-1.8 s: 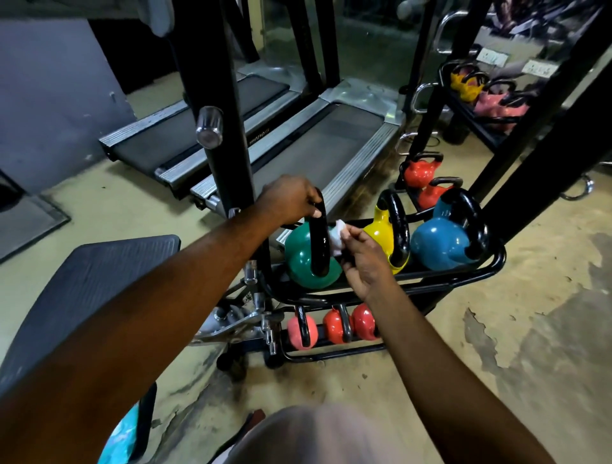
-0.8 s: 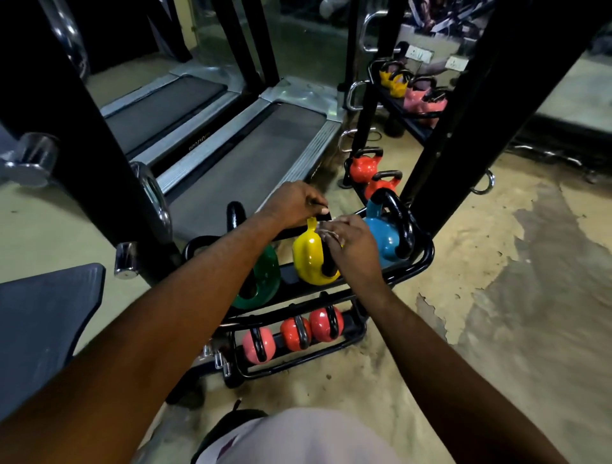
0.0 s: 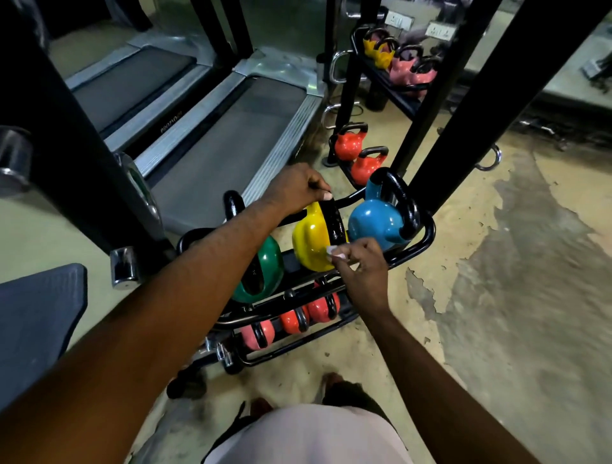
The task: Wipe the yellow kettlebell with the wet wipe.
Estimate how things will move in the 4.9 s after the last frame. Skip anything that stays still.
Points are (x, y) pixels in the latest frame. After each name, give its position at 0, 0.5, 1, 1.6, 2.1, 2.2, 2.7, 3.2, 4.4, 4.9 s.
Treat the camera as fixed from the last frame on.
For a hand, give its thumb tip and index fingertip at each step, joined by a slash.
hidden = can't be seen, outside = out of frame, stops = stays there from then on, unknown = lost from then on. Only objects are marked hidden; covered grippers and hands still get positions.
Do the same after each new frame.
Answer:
white wet wipe: (335, 253) (343, 252) (329, 215) (325, 195) (310, 189) (305, 185) (309, 185) (314, 186) (332, 186) (329, 184)
left hand: (328, 196)/(328, 189) (327, 196)/(326, 188) (322, 185)/(319, 181) (331, 218)/(322, 205) (339, 215)/(333, 203) (339, 215)/(334, 204) (339, 214)/(333, 204) (342, 239)/(340, 221) stops
right hand: (331, 256)/(333, 253) (342, 253)/(345, 251) (334, 216)/(326, 211) (328, 198)/(329, 195) (311, 189)/(314, 186) (306, 185)/(309, 182) (306, 183)/(309, 189) (316, 183)/(317, 183) (334, 185)/(333, 188) (305, 192)/(299, 186)

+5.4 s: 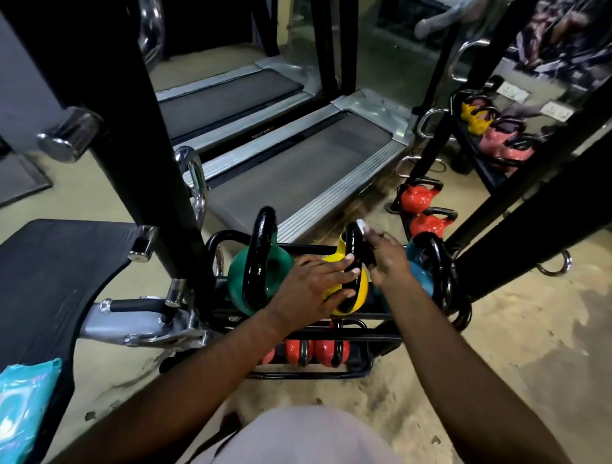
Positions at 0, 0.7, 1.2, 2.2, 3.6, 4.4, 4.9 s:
white wet wipe: (361, 227) (364, 242) (366, 255) (365, 260) (343, 281) (343, 290) (349, 301)
left hand: (351, 293)/(356, 273) (347, 303)/(357, 283) (338, 307)/(351, 286) (361, 230)/(363, 218) (356, 243)/(361, 230) (358, 252)/(357, 237) (356, 254)/(357, 236)
right hand: (362, 229)/(365, 233) (342, 244)/(341, 233) (364, 260)/(367, 262) (363, 263)/(360, 262) (342, 292)/(342, 280) (335, 294)/(342, 297) (347, 306)/(352, 299)

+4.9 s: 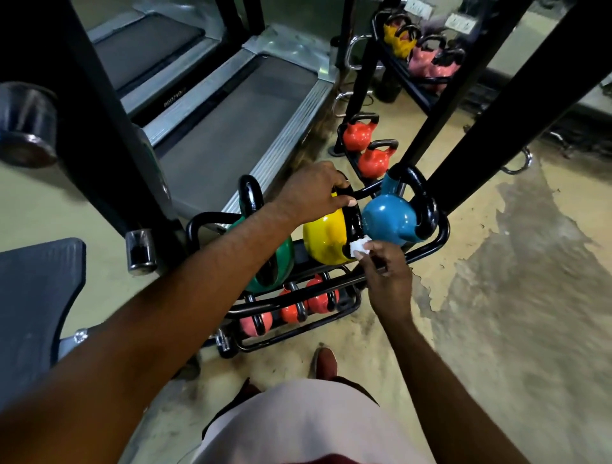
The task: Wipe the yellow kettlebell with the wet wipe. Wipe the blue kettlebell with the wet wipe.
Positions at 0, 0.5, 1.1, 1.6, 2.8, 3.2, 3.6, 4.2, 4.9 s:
white wet wipe: (360, 247) (361, 248) (362, 250) (361, 222) (365, 240) (361, 238) (438, 206) (421, 212) (434, 233)
left hand: (354, 200)/(347, 183) (354, 200)/(348, 181) (354, 198)/(347, 181) (354, 201)/(347, 185) (355, 197)/(348, 190) (367, 194)/(364, 176) (406, 182)/(403, 173) (431, 181)/(424, 172) (425, 180)/(420, 169)
right hand: (359, 252)/(363, 244) (342, 256)/(342, 250) (364, 262)/(363, 256) (365, 230)/(351, 219) (373, 242)/(367, 242) (366, 238)/(355, 236) (438, 210)/(430, 204) (426, 223)/(427, 212) (438, 241)/(437, 227)

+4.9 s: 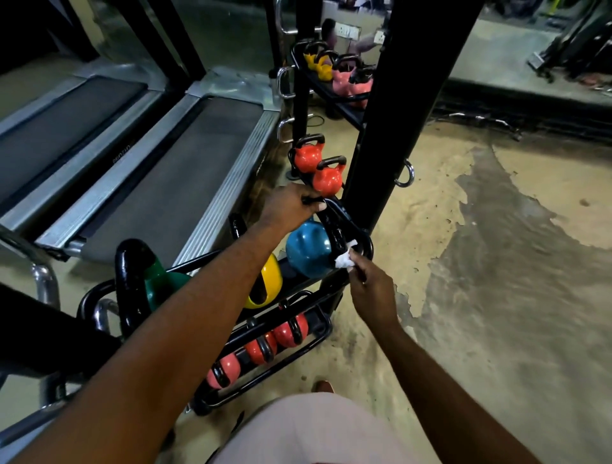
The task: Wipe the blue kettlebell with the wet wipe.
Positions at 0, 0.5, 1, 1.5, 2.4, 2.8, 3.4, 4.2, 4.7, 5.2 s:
white wet wipe: (345, 258) (343, 243) (337, 237) (341, 246) (324, 208) (311, 199) (304, 204) (306, 193) (303, 207) (324, 194)
left hand: (325, 206)/(321, 195) (325, 205)/(321, 195) (324, 206)/(318, 194) (319, 193)/(314, 190) (333, 252)/(332, 230) (337, 230)/(334, 220) (338, 227)/(335, 217) (337, 240)/(334, 222) stops
right hand: (349, 266)/(348, 251) (348, 244)/(349, 244) (349, 237)/(344, 232) (336, 252)/(341, 244) (326, 210)/(325, 211) (313, 196)/(311, 196) (301, 195)/(299, 193) (304, 187)/(306, 190) (296, 200)/(296, 196) (327, 201)/(324, 198)

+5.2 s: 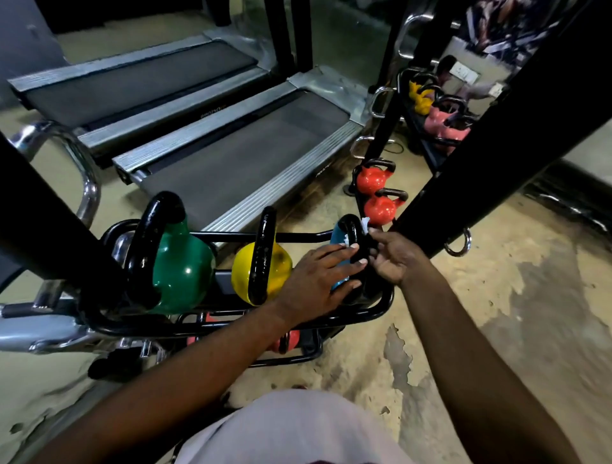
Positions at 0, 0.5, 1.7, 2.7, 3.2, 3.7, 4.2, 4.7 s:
white wet wipe: (365, 225) (339, 231) (360, 242) (370, 256) (357, 255) (370, 264) (355, 269) (364, 281)
left hand: (357, 279)/(362, 261) (353, 292)/(361, 269) (343, 302)/(355, 283) (349, 221)/(355, 215) (362, 224)/(356, 220) (363, 229)/(360, 220) (366, 233)/(356, 216) (365, 233)/(364, 221)
right hand: (366, 234)/(363, 229) (335, 224)/(334, 217) (363, 240)/(367, 246) (369, 254)/(359, 253) (352, 260)/(355, 254) (371, 261)/(362, 262) (355, 270)/(362, 267) (369, 275)/(367, 279)

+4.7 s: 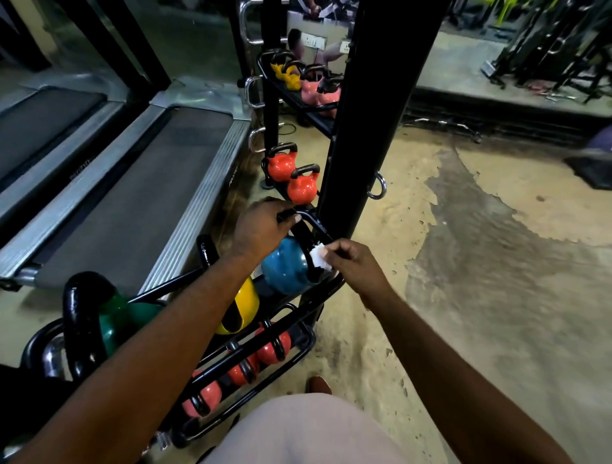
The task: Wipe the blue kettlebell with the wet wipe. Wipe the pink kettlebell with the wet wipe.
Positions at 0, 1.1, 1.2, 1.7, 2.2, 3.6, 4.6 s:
white wet wipe: (320, 256) (320, 270) (314, 268) (328, 267) (310, 331) (199, 415) (193, 402)
left hand: (301, 216)/(295, 206) (308, 240)/(295, 218) (309, 240)/(297, 218) (308, 242)/(295, 218) (286, 364)/(288, 352) (189, 377)/(186, 370) (187, 379)/(185, 371)
right hand: (322, 250)/(322, 254) (324, 272)/(326, 270) (310, 273)/(321, 275) (325, 276)/(324, 272) (313, 341)/(309, 332) (201, 420)/(200, 418) (194, 403)/(192, 400)

